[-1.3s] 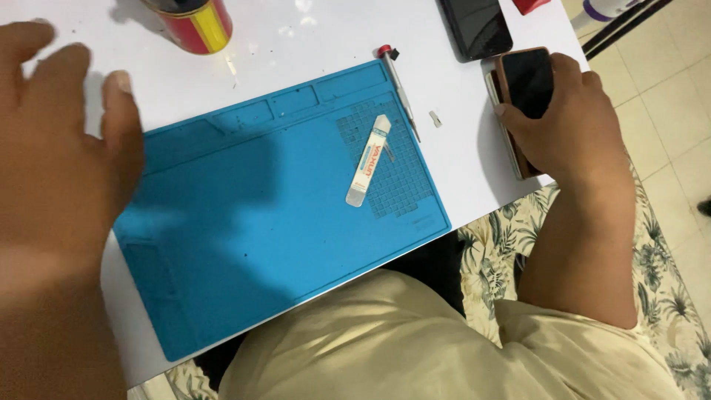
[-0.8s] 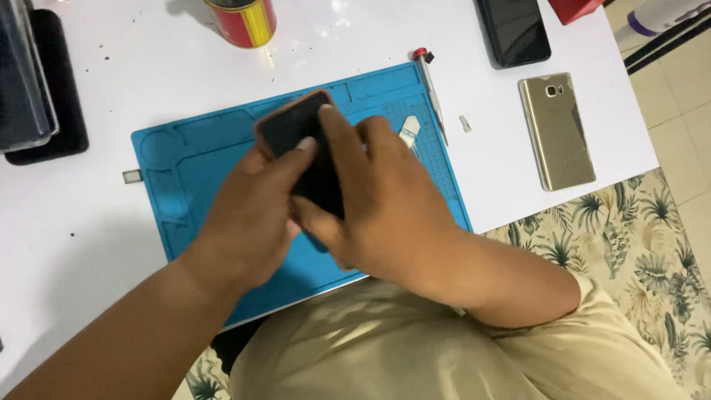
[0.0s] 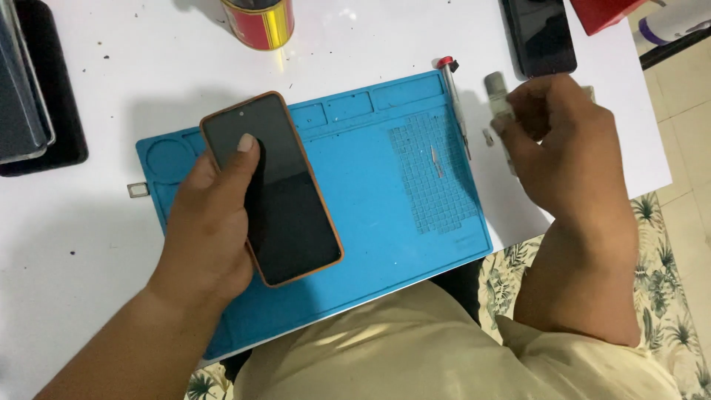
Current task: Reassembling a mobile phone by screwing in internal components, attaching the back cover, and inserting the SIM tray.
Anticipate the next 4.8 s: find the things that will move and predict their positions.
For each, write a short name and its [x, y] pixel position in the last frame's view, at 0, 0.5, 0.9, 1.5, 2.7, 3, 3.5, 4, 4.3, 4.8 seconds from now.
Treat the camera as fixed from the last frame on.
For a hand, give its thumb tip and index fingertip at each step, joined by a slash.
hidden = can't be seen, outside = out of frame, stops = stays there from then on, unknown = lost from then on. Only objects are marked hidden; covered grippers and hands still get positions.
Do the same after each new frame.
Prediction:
black smartphone in brown case: [272, 189] [290, 187] [256, 164] [249, 154] [248, 149] [255, 156] [309, 197] [317, 207] stops
flat metal pry tool with white label: [503, 117] [486, 125] [467, 134] stops
left hand: [246, 140]/[260, 122] [271, 149]/[286, 126] [251, 144]/[259, 108] [244, 144]/[219, 98] [222, 143]/[205, 96] [234, 145]/[235, 109] [316, 186]/[299, 159] [323, 202]/[313, 165] stops
right hand: [492, 129]/[504, 112] [433, 140]/[442, 105] [340, 215]/[305, 166] [347, 210]/[300, 168] [349, 207]/[314, 156] [341, 228]/[305, 179] [352, 168]/[338, 113] [361, 162]/[343, 136] [360, 156]/[339, 142] [367, 166]/[337, 137]

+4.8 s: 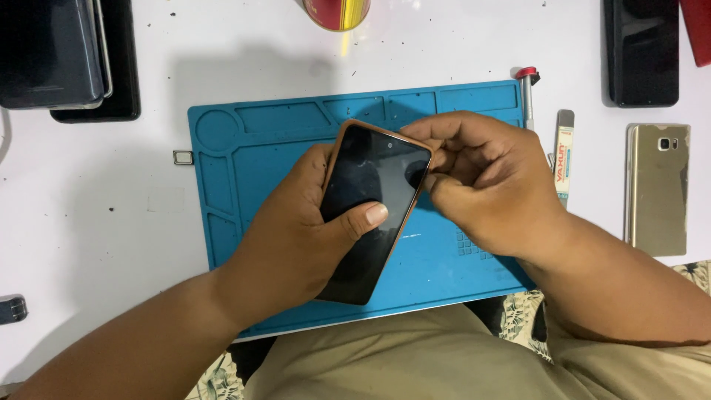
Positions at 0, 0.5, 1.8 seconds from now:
right hand: [427, 176]/[403, 139] [445, 175]/[402, 150] [411, 164]/[413, 180]

